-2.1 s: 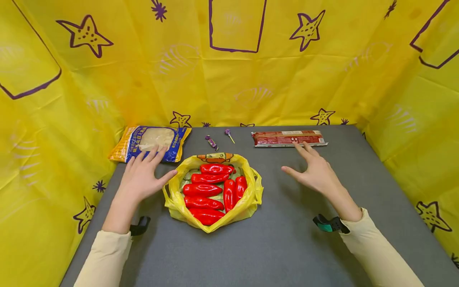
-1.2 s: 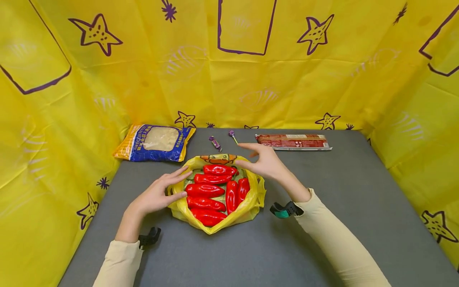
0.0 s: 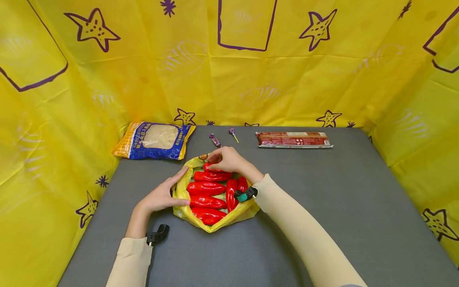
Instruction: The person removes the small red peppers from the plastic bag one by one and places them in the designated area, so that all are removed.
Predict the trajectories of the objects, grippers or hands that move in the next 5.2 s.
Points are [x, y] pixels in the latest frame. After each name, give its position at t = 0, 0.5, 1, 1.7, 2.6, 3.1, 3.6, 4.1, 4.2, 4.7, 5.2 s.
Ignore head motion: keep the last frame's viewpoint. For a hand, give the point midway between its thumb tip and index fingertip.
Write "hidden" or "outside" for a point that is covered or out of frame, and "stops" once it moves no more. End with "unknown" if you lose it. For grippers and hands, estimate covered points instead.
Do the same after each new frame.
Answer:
small red pepper: [216, 170] [217, 169] [217, 169] [220, 168] [245, 150] [270, 159] [273, 166] [272, 168] [273, 169] [276, 170] [279, 169]
right hand: [204, 166] [206, 168] [205, 168] [206, 167] [233, 139] [265, 143] [274, 151] [270, 153] [271, 154] [273, 156] [279, 156]

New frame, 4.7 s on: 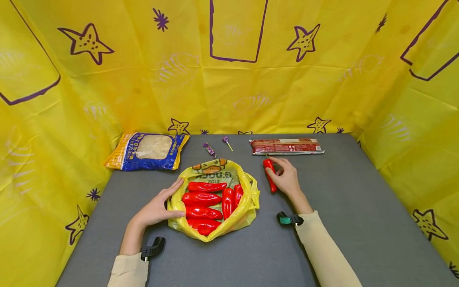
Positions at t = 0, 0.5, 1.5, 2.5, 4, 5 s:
right hand: [267, 163] [273, 162] [276, 158] [219, 146] [193, 187] [191, 184]

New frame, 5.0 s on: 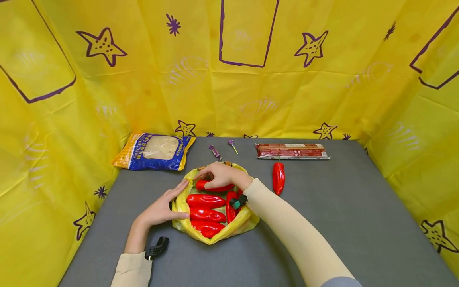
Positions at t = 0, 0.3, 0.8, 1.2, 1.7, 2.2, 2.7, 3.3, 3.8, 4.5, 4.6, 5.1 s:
small red pepper: [214, 187] [215, 187] [215, 186] [218, 185] [225, 181] [239, 179] [270, 176] [295, 176] [301, 178] [306, 179] stops
right hand: [196, 185] [195, 185] [196, 186] [199, 185] [206, 176] [224, 170] [259, 162] [292, 161] [300, 164] [306, 166] stops

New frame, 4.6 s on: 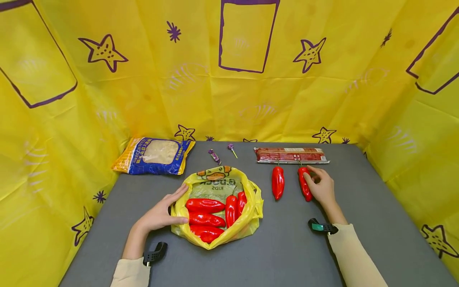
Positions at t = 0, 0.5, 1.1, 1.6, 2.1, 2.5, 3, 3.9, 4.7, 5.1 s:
right hand: [306, 170] [308, 170] [302, 157] [270, 153] [236, 157] [209, 167] [192, 186] [187, 207] [188, 205] [190, 203]

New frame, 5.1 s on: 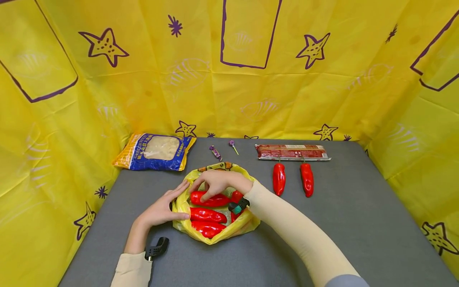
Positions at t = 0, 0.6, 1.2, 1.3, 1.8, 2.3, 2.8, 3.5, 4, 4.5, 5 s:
small red pepper: [210, 199] [217, 195] [227, 185] [231, 182] [248, 177] [278, 176] [318, 176] [330, 183] stops
right hand: [191, 199] [198, 193] [210, 180] [214, 177] [234, 168] [270, 164] [314, 163] [329, 169] [330, 168] [332, 163] [317, 152]

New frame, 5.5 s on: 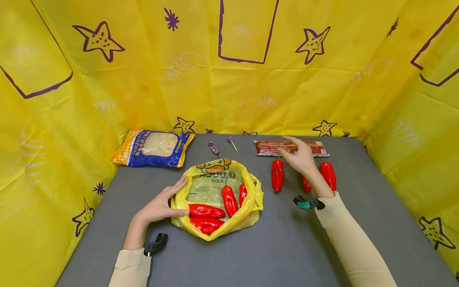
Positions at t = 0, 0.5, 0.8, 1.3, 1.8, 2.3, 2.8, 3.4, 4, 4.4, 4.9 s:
small red pepper: [229, 201] [229, 201] [229, 201] [229, 201] [229, 201] [229, 201] [227, 202] [224, 199] [226, 190] stops
right hand: [279, 143] [246, 141] [231, 142] [215, 157] [216, 181] [219, 191] [215, 195] [211, 194] [211, 184] [211, 187] [210, 188]

